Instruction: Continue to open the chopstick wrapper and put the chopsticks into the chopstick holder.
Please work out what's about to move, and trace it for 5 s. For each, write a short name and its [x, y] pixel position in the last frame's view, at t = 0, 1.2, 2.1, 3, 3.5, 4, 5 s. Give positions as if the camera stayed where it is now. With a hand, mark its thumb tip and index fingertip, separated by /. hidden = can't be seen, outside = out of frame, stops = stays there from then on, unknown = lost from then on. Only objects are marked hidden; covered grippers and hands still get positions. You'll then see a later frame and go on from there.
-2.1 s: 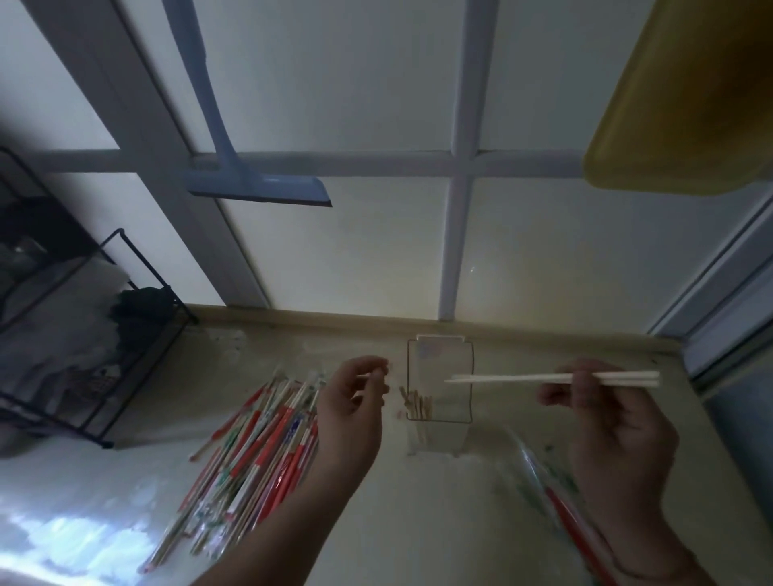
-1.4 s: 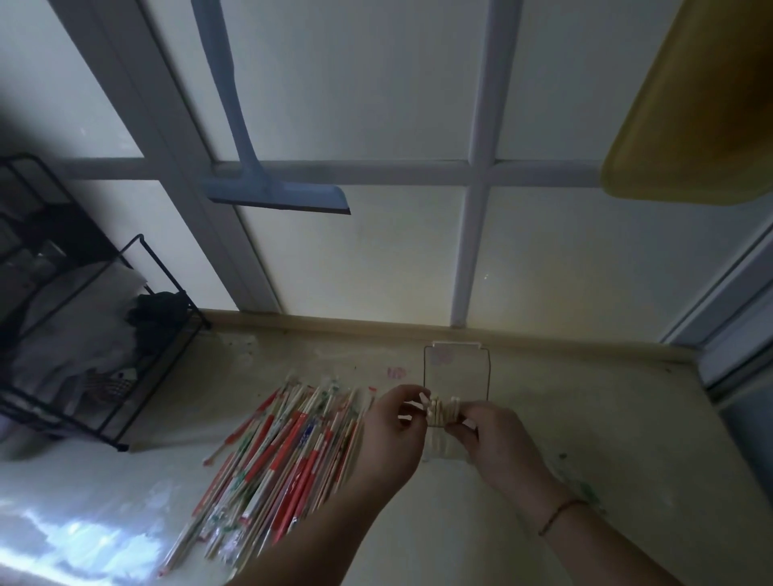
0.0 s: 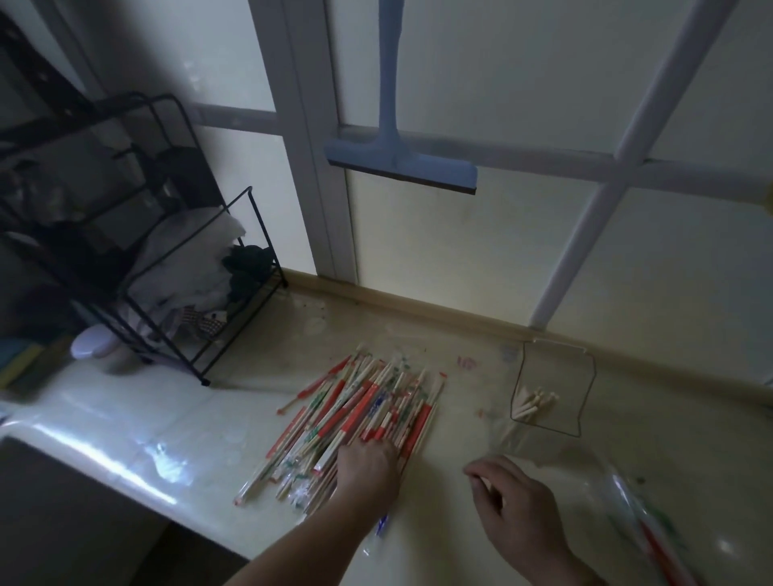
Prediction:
wooden chopstick pair: hidden hidden [551, 434] [570, 435] [504, 353] [673, 400] [521, 399]
clear wrapper with green print: hidden hidden [551, 444] [574, 456] [647, 511] outside hidden
left hand: [386, 460]/[384, 456] [392, 490]/[401, 485] [519, 350]/[539, 349] [514, 307]/[536, 319] [450, 263]/[468, 266] [660, 297]/[689, 304] [534, 376]/[544, 371]
right hand: [474, 477]/[466, 471] [459, 492]/[457, 447] outside/[556, 578] [596, 545]/[587, 572] unknown

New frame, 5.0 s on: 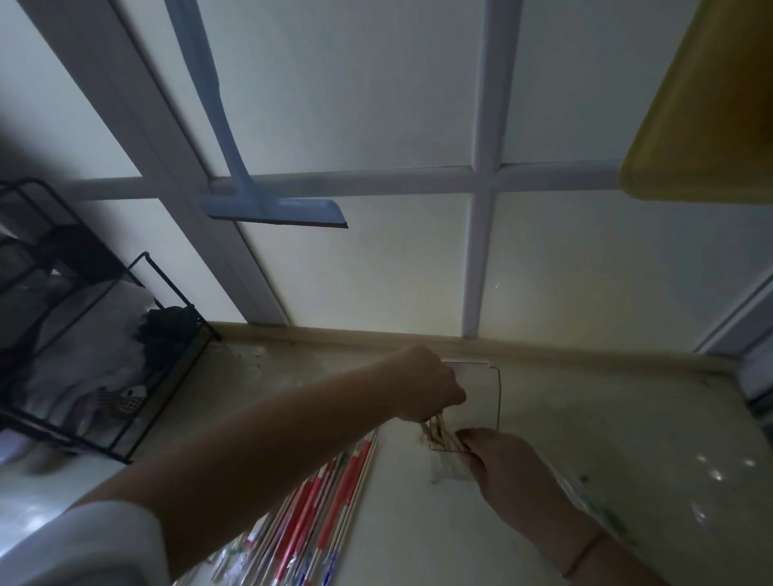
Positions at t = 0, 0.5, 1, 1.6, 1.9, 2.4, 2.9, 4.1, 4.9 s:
left hand: [445, 400]/[458, 391] [415, 419]/[455, 413] [431, 448]/[434, 423] [428, 440]/[433, 426] [434, 442]/[436, 421] [446, 454]/[441, 424] [440, 445]/[445, 421] [444, 441]/[446, 420] [448, 446]/[441, 401]
right hand: [463, 452]/[450, 445] [438, 455]/[433, 425] [427, 448]/[425, 427] [418, 441]/[424, 433] [417, 444]/[426, 438] [416, 450]/[425, 438] [435, 458]/[425, 430] [441, 449]/[431, 420] [446, 460]/[445, 402]

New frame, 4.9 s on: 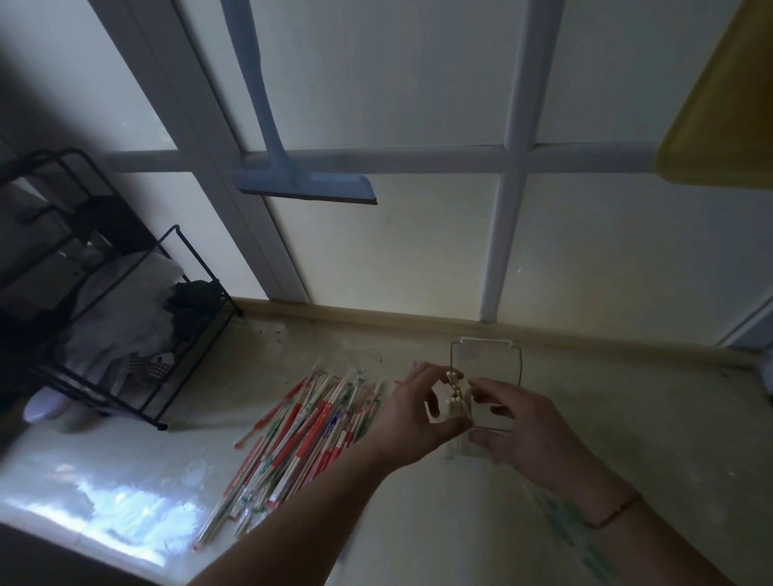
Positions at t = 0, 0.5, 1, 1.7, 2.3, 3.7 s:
pale wooden chopstick pair: hidden hidden hidden [362, 475] [414, 498] [405, 443]
clear wrapper with red print: hidden hidden hidden [364, 467] [416, 487] [400, 432]
left hand: [468, 420]/[462, 377] [437, 436]/[426, 379] [345, 525]/[336, 506] [340, 478]/[347, 494] [368, 397]/[388, 391] [353, 373]/[375, 374]
right hand: [466, 433]/[466, 378] [487, 438]/[489, 385] [395, 531]/[379, 506] [357, 482]/[355, 502] outside [454, 557]/[459, 551]

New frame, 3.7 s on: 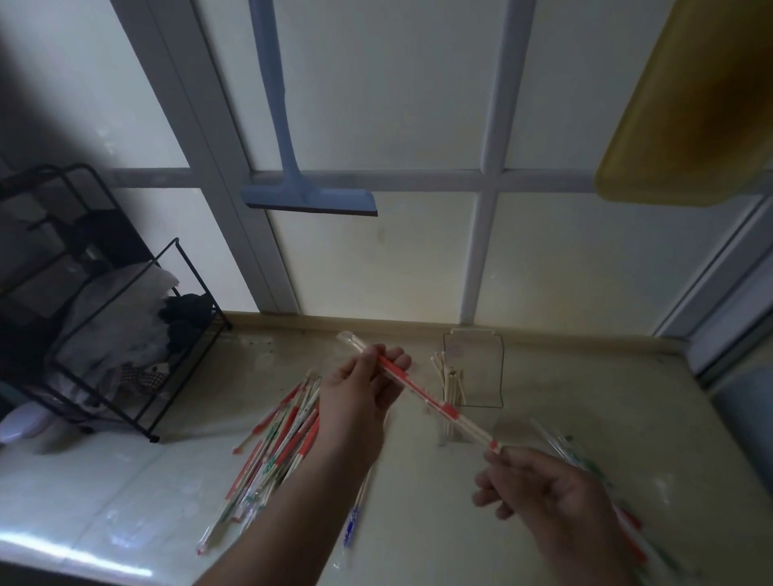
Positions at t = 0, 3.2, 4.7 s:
pale wooden chopstick pair: [425, 396] [545, 356] hidden
clear wrapper with red print: [418, 391] [554, 495] [554, 495]
left hand: [373, 349]/[391, 349] [511, 453]/[514, 457] [368, 485]/[350, 480]
right hand: [478, 464]/[477, 469] [578, 348]/[566, 346] [474, 435]/[470, 432]

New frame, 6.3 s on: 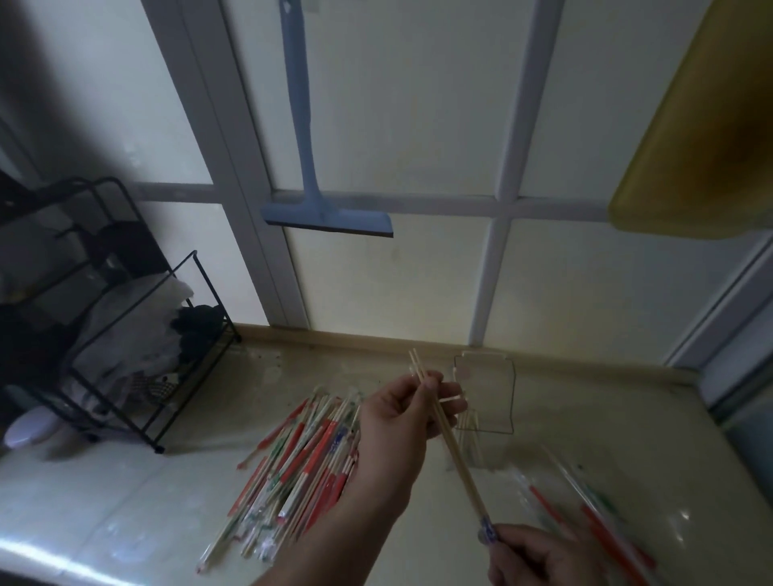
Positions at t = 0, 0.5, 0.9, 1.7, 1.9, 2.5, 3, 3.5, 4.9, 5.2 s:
wooden chopstick pair with blue tip: [454, 449] [517, 492] [558, 515] outside [707, 503] [659, 558] [610, 468] [566, 381] [542, 357] [604, 345]
clear plastic wrapper: [457, 454] [505, 497] [542, 518] [599, 481] [582, 429] [611, 478] hidden hidden hidden hidden
left hand: [427, 380]/[444, 381] [533, 481]/[544, 503] [576, 495]/[586, 519] [609, 474]/[624, 496] [586, 409]/[601, 413] [574, 387]/[586, 385] [604, 436]/[637, 459] [500, 355]/[538, 351] [462, 432]/[437, 383] [467, 453]/[452, 431]
right hand: [480, 560]/[473, 556] [588, 458]/[530, 422] [593, 463]/[566, 468] outside [674, 457]/[665, 481] [646, 585]/outside [583, 472]/[581, 500] [628, 392]/[586, 369] [562, 333]/[552, 338] [641, 325]/[630, 329]

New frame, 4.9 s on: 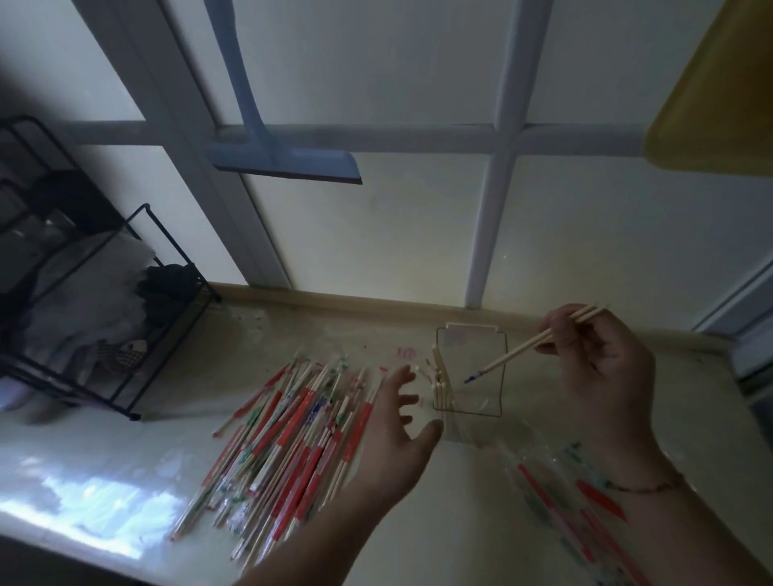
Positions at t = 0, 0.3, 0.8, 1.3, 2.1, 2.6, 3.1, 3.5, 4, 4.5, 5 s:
wooden chopstick pair with blue tip: [535, 342] [618, 334] [516, 425] [553, 462] [537, 451] [495, 359] [451, 370] [451, 370] [451, 370] [442, 366] [499, 307]
left hand: [438, 418]/[413, 362] [442, 444]/[424, 420] [452, 441]/[458, 412] [527, 480]/[537, 474] [561, 407]/[536, 479] [504, 321]/[504, 316] [408, 326]/[415, 323] [433, 350]/[437, 349] [415, 358]/[427, 339] [429, 354]/[430, 346] [411, 305]/[426, 320]
right hand: [562, 314]/[549, 318] [674, 311]/[657, 315] [485, 420]/[483, 406] [550, 380]/[534, 421] [528, 413]/[499, 411] [476, 362]/[486, 374] [449, 414]/[448, 381] [453, 428]/[454, 382] [465, 360]/[450, 354] [435, 368]/[444, 366] [505, 284]/[512, 291]

